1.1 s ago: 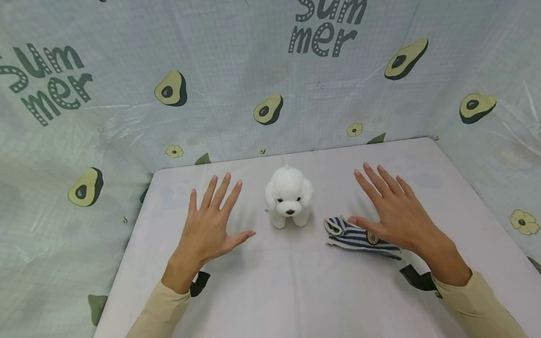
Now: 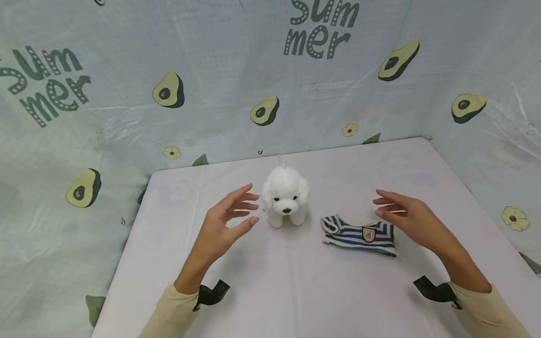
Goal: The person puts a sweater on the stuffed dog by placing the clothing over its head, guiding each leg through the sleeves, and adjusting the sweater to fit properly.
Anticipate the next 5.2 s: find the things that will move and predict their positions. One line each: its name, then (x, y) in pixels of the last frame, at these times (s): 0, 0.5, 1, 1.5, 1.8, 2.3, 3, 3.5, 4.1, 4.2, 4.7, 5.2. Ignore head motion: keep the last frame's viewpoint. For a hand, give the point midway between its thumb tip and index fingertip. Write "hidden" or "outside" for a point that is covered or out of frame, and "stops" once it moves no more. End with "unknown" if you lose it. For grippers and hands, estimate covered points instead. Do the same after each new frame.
blue and white striped sweater: (359, 236) (359, 236) (359, 236) (359, 236) (359, 236) (360, 236) (361, 236) (362, 238) (366, 227) (368, 222) (346, 189) (308, 169)
left hand: (252, 203) (287, 220) (310, 223) (326, 226) (328, 223) (326, 217) (328, 218) (333, 217) (338, 209) (340, 205) (316, 172) (275, 151)
right hand: (372, 203) (380, 210) (385, 217) (386, 225) (385, 228) (384, 230) (383, 232) (381, 230) (389, 215) (392, 208) (371, 177) (334, 156)

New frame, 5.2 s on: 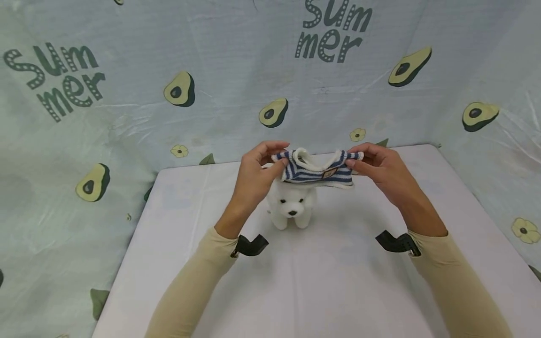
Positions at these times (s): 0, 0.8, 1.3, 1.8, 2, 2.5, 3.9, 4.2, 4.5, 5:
blue and white striped sweater: (317, 172) (287, 166) (292, 171) (292, 173) (293, 174) (293, 176) (290, 181) (289, 181) (291, 188) (290, 190)
left hand: (285, 153) (254, 151) (259, 162) (260, 168) (261, 168) (261, 167) (264, 179) (263, 184) (266, 191) (266, 193)
right hand: (343, 160) (311, 149) (314, 153) (309, 173) (312, 179) (314, 173) (311, 174) (315, 177) (311, 188) (309, 191)

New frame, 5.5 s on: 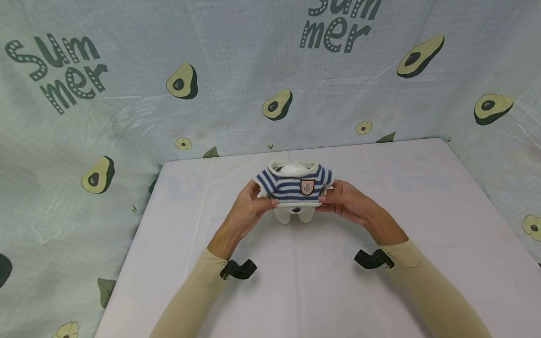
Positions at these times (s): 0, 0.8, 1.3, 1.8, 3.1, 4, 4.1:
blue and white striped sweater: (294, 187) (293, 189) (294, 200) (294, 198) (294, 203) stops
left hand: (271, 188) (273, 192) (275, 198) (265, 189) (273, 200) (273, 168) (278, 167)
right hand: (312, 192) (307, 192) (303, 200) (314, 183) (310, 195) (313, 176) (311, 177)

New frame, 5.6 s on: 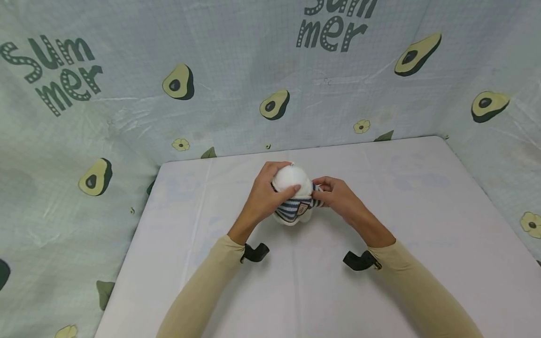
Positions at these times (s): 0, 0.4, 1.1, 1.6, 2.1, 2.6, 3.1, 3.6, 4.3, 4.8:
left hand: (292, 176) (286, 175) (265, 181) (265, 187) (267, 190) (271, 198) (268, 195) (270, 196) (270, 191) (264, 192)
right hand: (307, 188) (308, 182) (292, 174) (289, 174) (281, 176) (284, 176) (296, 169) (309, 182) (302, 185) (310, 190)

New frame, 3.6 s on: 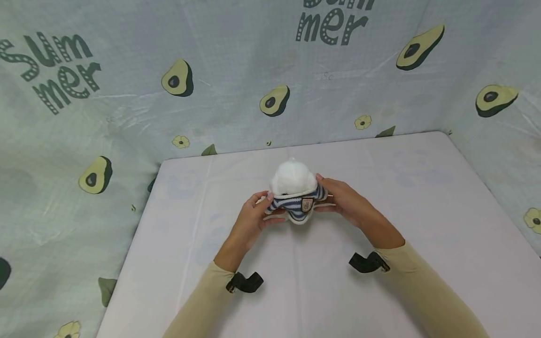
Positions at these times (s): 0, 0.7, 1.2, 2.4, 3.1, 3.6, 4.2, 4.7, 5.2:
blue and white striped sweater: (296, 206) (294, 206) (294, 206) (292, 200) (293, 201) (293, 204) (292, 195) (293, 198) (291, 206)
white stuffed dog: (293, 182) (292, 182) (292, 182) (291, 175) (292, 177) (292, 179) (291, 172) (292, 174) (291, 180)
left hand: (270, 193) (270, 188) (264, 189) (285, 193) (283, 200) (279, 202) (271, 190) (277, 190) (273, 196)
right hand: (309, 179) (303, 182) (310, 187) (294, 190) (299, 192) (301, 196) (308, 185) (303, 186) (304, 192)

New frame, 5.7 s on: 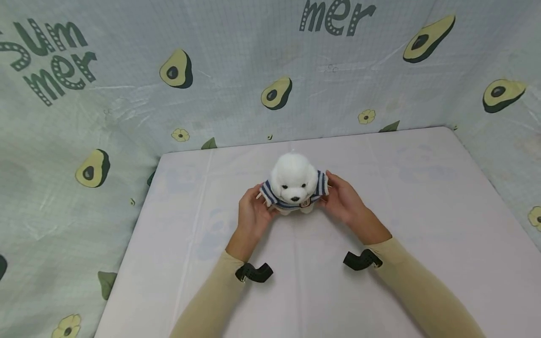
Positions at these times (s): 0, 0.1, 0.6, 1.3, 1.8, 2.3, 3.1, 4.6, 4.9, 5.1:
left hand: (260, 184) (259, 181) (265, 178) (261, 181) (269, 175) (269, 172) (273, 173) (265, 179) (264, 176) (267, 183)
right hand: (318, 174) (316, 175) (310, 178) (309, 178) (304, 168) (303, 168) (300, 168) (315, 174) (313, 173) (310, 181)

